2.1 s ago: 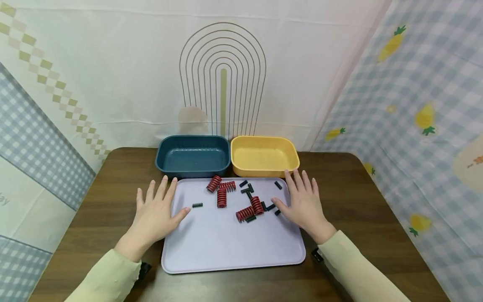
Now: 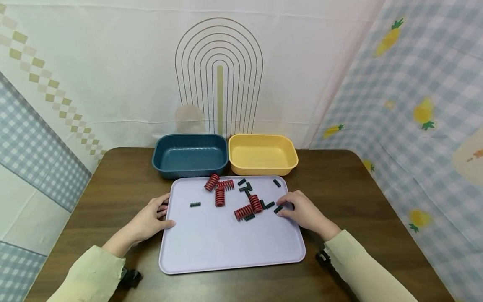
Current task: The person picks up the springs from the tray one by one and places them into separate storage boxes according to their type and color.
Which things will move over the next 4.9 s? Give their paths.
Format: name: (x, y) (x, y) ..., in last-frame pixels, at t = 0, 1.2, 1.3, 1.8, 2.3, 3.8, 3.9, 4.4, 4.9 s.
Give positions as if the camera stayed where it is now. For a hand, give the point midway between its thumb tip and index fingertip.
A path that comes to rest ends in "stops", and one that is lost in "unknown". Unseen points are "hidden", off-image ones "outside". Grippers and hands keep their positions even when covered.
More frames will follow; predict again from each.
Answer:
small green spring: (278, 209) (273, 180) (277, 172) (279, 160) (277, 161) hidden hidden hidden hidden
right hand: (278, 209) (275, 183) (278, 175) (281, 162) (279, 163) (272, 199) (271, 200) (271, 204) (272, 208)

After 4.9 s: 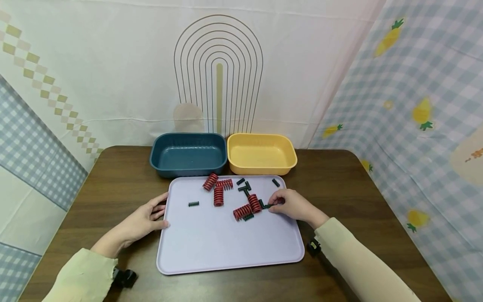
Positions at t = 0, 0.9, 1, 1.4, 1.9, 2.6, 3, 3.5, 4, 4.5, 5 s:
small green spring: (268, 206) (274, 185) (275, 182) (278, 169) (281, 160) (282, 160) (276, 152) stops
right hand: (271, 207) (277, 188) (277, 185) (280, 173) (283, 162) (284, 162) (285, 162) (276, 172) (267, 195) (263, 202) (263, 204)

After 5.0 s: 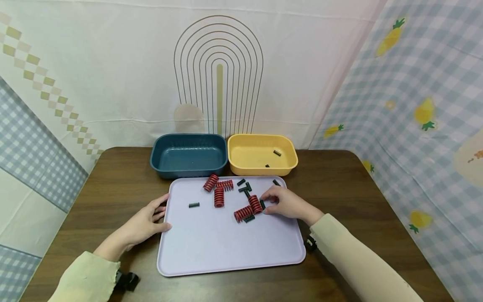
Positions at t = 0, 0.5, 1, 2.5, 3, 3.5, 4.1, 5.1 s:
small green spring: (263, 205) (264, 202) (269, 184) hidden hidden (285, 164) stops
right hand: (264, 205) (265, 204) (270, 186) (278, 162) (267, 164) (257, 192) (256, 204) (256, 204)

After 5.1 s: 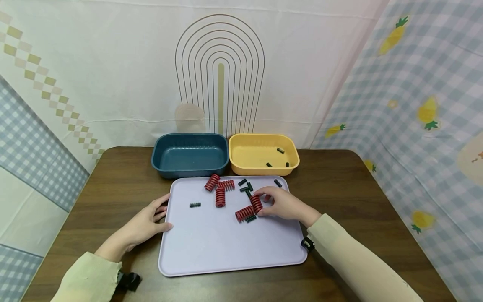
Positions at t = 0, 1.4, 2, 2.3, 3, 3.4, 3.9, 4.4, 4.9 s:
large red spring: (257, 204) (239, 174) (219, 161) (216, 160) (215, 158) (210, 160) (201, 152) stops
right hand: (257, 204) (241, 174) (221, 160) (218, 159) (218, 158) (218, 160) (219, 171) (217, 183) (214, 184)

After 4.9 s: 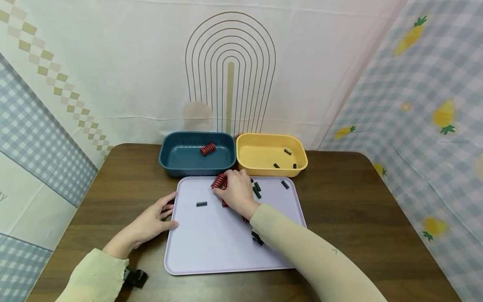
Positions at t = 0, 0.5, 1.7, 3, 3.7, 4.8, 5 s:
large red spring: (219, 181) (219, 184) (227, 155) (222, 157) (201, 148) stops
right hand: (221, 184) (221, 185) (228, 156) (223, 159) (223, 155) (244, 194) (250, 202)

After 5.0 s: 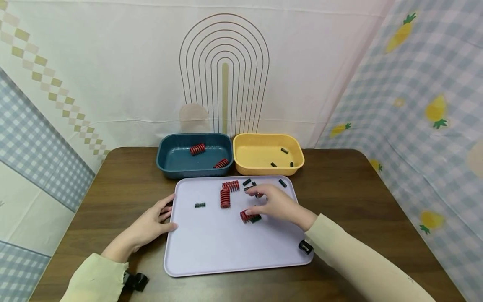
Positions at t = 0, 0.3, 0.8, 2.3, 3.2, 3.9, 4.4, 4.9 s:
large red spring: (247, 216) (249, 213) (250, 213) (240, 196) (211, 154) (212, 162) (205, 163) (205, 163)
right hand: (248, 202) (251, 211) (251, 213) (242, 197) (213, 156) (213, 160) (222, 161) (243, 192)

